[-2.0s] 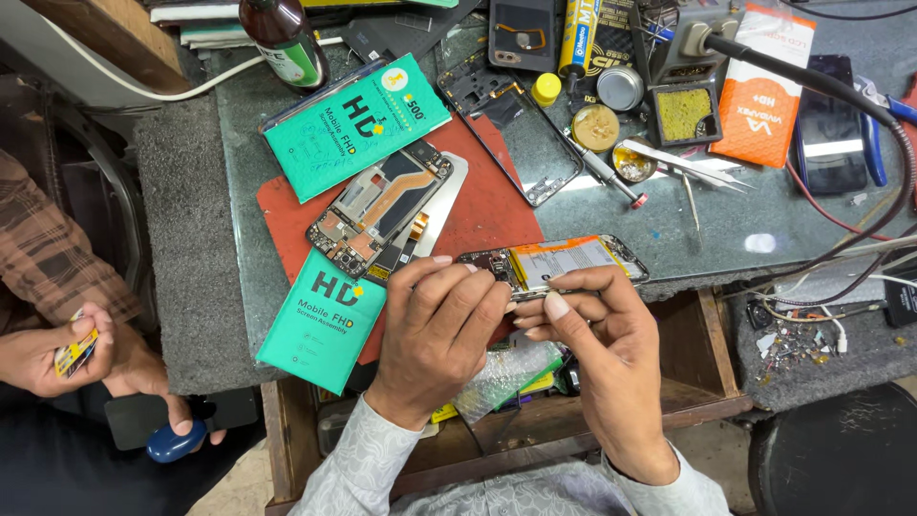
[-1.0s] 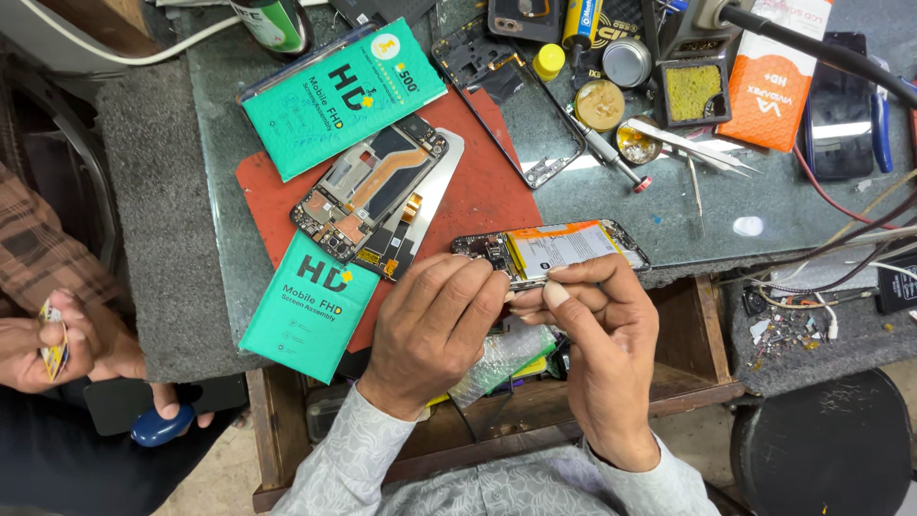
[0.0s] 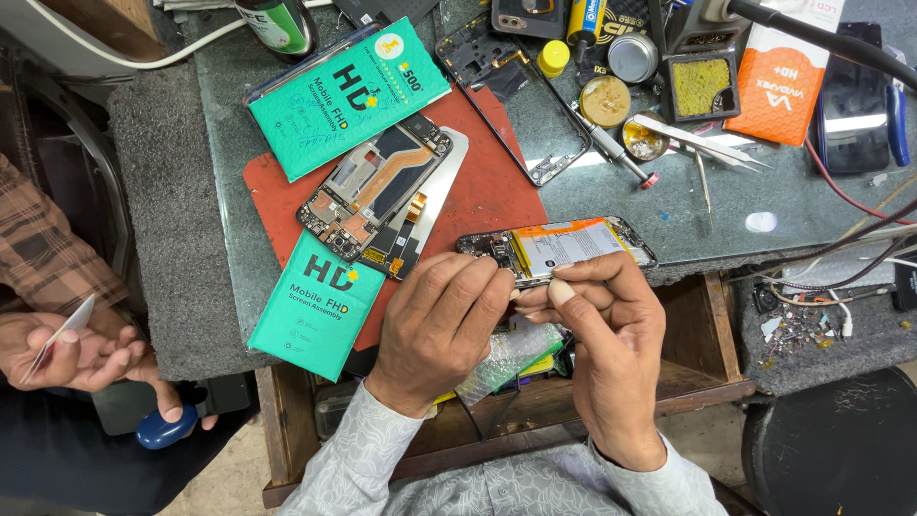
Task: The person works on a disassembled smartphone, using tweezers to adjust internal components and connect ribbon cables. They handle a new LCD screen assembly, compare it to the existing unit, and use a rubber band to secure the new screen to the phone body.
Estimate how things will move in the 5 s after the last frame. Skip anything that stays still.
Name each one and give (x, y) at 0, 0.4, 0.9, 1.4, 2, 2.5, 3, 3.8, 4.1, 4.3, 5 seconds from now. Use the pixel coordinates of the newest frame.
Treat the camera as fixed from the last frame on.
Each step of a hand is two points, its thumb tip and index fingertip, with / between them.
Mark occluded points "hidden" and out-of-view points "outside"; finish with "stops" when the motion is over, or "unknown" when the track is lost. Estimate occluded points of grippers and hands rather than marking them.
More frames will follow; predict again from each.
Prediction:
disassembled smartphone with new LCD screen: (559, 248) (551, 255) (540, 311) (437, 399) (295, 466) (219, 494) (217, 482) (237, 486) (227, 490) (214, 495) (253, 488)
left hand: (490, 295)/(503, 269) (490, 291)/(502, 273) (490, 359)/(448, 292) (426, 415)/(422, 400) (323, 468)/(315, 457) (255, 514)/(246, 479) (256, 498)/(251, 472) (262, 495)/(256, 466) (261, 497)/(254, 470) (254, 502)/(250, 476) (287, 495)/(280, 474)
right hand: (563, 290)/(562, 275) (594, 306)/(622, 250) (608, 335)/(594, 308) (489, 455)/(492, 430) (599, 412)/(580, 382) (652, 353)/(654, 342) (604, 387)/(577, 341) (624, 316)/(625, 307) (608, 309)/(607, 301) (593, 304)/(585, 284) (635, 364)/(639, 355)

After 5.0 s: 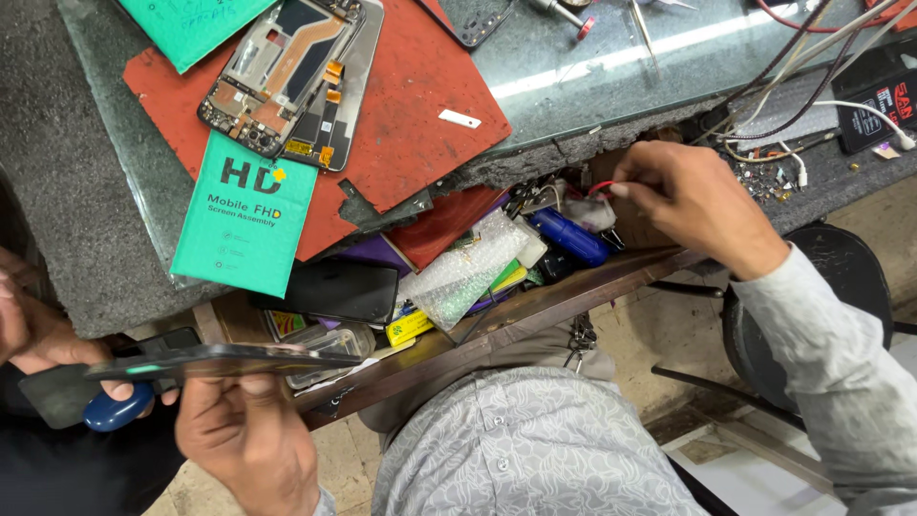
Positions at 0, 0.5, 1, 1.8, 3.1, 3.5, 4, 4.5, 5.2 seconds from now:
disassembled smartphone with new LCD screen: (222, 363) (392, 314) (491, 295) (473, 214) (522, 274) (536, 322) (383, 315) (463, 303) (474, 273)
pink rubber band: (602, 188) (602, 210) (614, 211) (641, 213) (584, 224) (568, 281) (608, 241) (478, 283) (498, 252)
left hand: (264, 366)/(253, 350) (407, 330)/(406, 314) (481, 319)/(490, 293) (469, 241)/(470, 233) (524, 304)/(527, 273) (548, 358)/(580, 351) (379, 308)/(355, 302) (474, 338)/(482, 317) (493, 314)/(497, 300)
right hand: (619, 190)/(622, 183) (613, 222)/(608, 200) (545, 292)/(545, 256) (633, 249)/(618, 168) (557, 321)/(555, 250) (579, 365)/(566, 295) (792, 174)/(693, 225) (734, 463)/(526, 268) (555, 360)/(576, 231)

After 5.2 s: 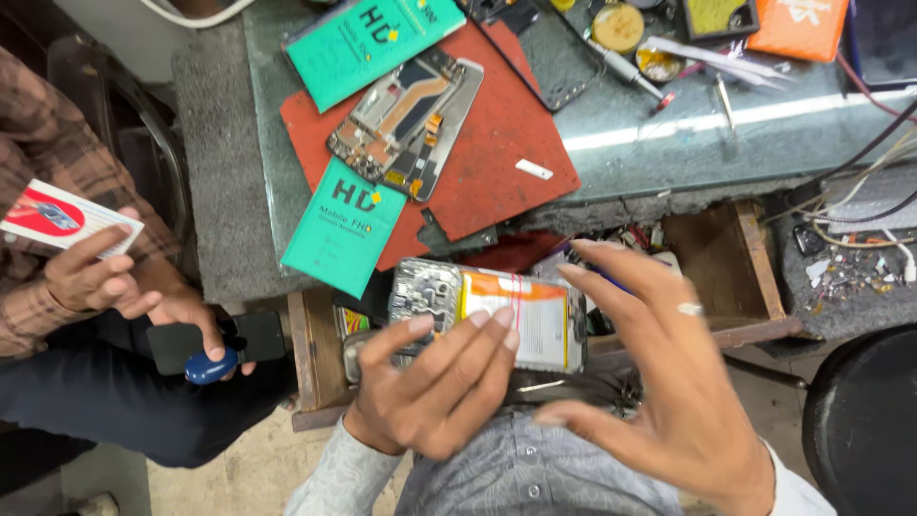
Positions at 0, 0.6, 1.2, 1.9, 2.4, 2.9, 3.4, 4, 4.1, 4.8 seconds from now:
disassembled smartphone with new LCD screen: (490, 312) (537, 222) (509, 160) (646, 63) (602, 95) (566, 92) (567, 68) stops
pink rubber band: (514, 298) (563, 238) (527, 182) (661, 77) (623, 110) (587, 100) (588, 74) stops
left hand: (500, 353)/(506, 341) (498, 278)/(446, 206) (470, 187)/(498, 164) (417, 66)/(434, 43) (312, 158)/(300, 142) (346, 83)/(315, 29) (394, 9)/outside outside outside (338, 110)/(326, 80)
right hand: (549, 407)/(580, 291) (551, 294)/(623, 204) (515, 256)/(609, 124) (650, 154)/(738, 56) (616, 167)/(701, 101) (599, 148)/(652, 68) (616, 111)/(649, 11) (603, 126)/(633, 24) (602, 124)/(617, 30) (619, 106)/(617, 33)

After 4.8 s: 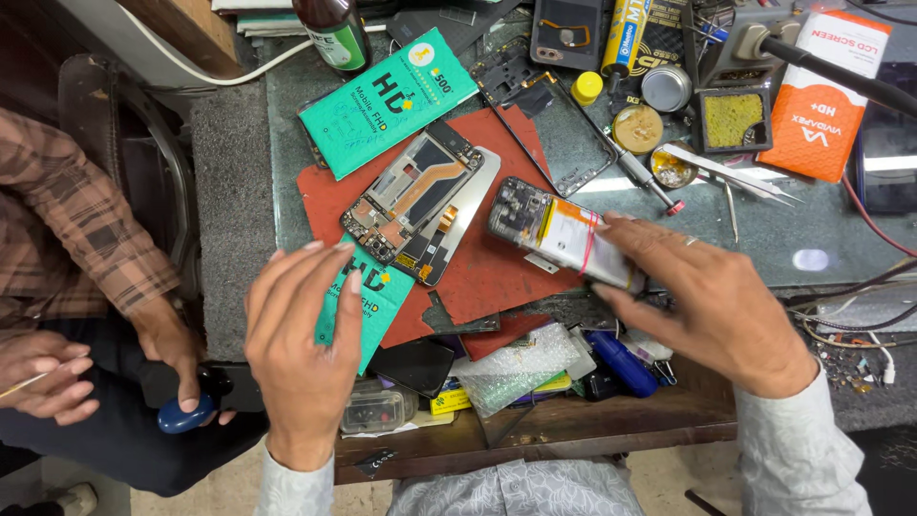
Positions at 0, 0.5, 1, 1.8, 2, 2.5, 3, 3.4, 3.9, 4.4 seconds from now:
disassembled smartphone with new LCD screen: (567, 235) (596, 192) (589, 182) (548, 314) (547, 316) (567, 282) (570, 283) (569, 281) (567, 272) (568, 263)
pink rubber band: (587, 242) (616, 210) (606, 203) (562, 345) (559, 349) (559, 319) (563, 316) (561, 313) (560, 306) (560, 298)
left hand: (353, 278)/(345, 252) (346, 311)/(342, 289) (341, 319)/(337, 299) (558, 383)/(502, 214) (561, 389)/(498, 216) (595, 371)/(577, 216) (592, 362)/(586, 216) (594, 359)/(587, 213) (590, 348)/(581, 204) (589, 340)/(581, 193)
right hand: (607, 289)/(611, 227) (661, 212)/(646, 195) (652, 213)/(639, 194) (579, 369)/(579, 288) (571, 371)/(568, 285) (606, 316)/(596, 275) (606, 320)/(604, 271) (603, 318)/(604, 269) (602, 310)/(604, 263) (601, 302)/(603, 254)

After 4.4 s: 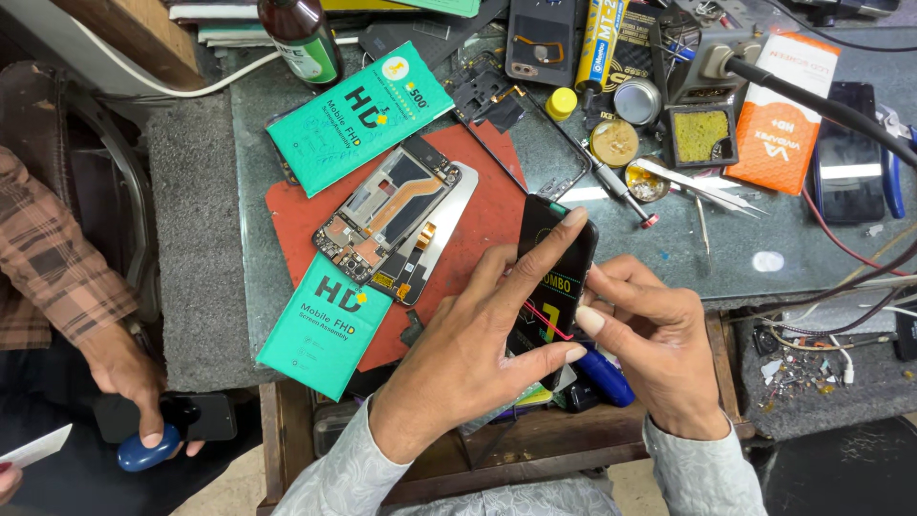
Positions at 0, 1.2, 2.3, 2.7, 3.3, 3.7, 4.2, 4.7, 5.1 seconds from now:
disassembled smartphone with new LCD screen: (553, 284) (552, 278) (584, 338) (507, 333) (513, 389) (528, 416) (545, 439) (544, 434) (575, 453)
pink rubber band: (546, 320) (554, 308) (579, 367) (515, 357) (523, 404) (537, 431) (554, 451) (552, 447) (579, 460)
grayish-white charging cable: hidden hidden hidden hidden hidden hidden (846, 349) (840, 484) outside
left hand: (578, 366)/(567, 216) (594, 346)/(523, 189) (562, 391)/(560, 356) (521, 398)/(514, 329) (536, 445)/(518, 373) (550, 475)/(532, 403) (568, 493)/(549, 428) (565, 487)/(541, 431) (590, 508)/(579, 446)
right hand: (587, 323)/(587, 275) (596, 304)/(593, 248) (641, 359)/(643, 306) outside (882, 431)/(880, 417) (871, 384)/(891, 411) (785, 384)/(795, 387) (802, 502)/(811, 496) outside

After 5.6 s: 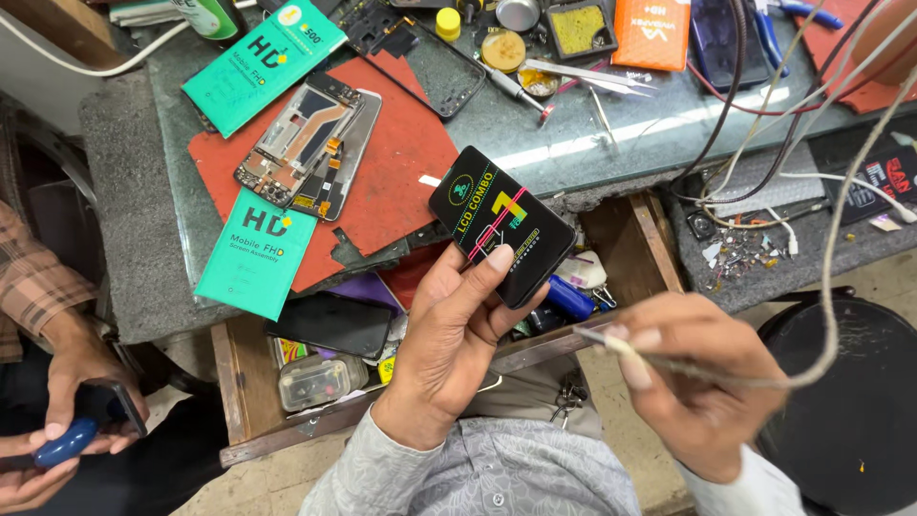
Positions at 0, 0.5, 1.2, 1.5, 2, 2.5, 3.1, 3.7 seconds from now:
disassembled smartphone with new LCD screen: (502, 226) (500, 217) (495, 209) (468, 195) (467, 215) (473, 224) (483, 221) (461, 235)
pink rubber band: (497, 224) (496, 216) (490, 214) (478, 208) (482, 232) (491, 243) (499, 242) (478, 256)
grayish-white charging cable: (795, 381) (760, 355) (668, 341) (579, 285) (577, 320) (656, 210) (662, 212) (621, 278)
left hand: (498, 253)/(510, 225) (501, 245)/(507, 219) (506, 246)/(491, 220) (493, 248)/(468, 217) (494, 260)/(463, 218) (499, 269)/(472, 226) (503, 262)/(479, 221) (482, 283)/(460, 242)
right hand: (630, 350)/(658, 327) (605, 297)/(628, 288) (601, 292)/(621, 288) (561, 313)/(557, 326) (568, 257)/(582, 208) (548, 268)/(542, 240) (549, 269)/(542, 250) (498, 266)/(496, 240)

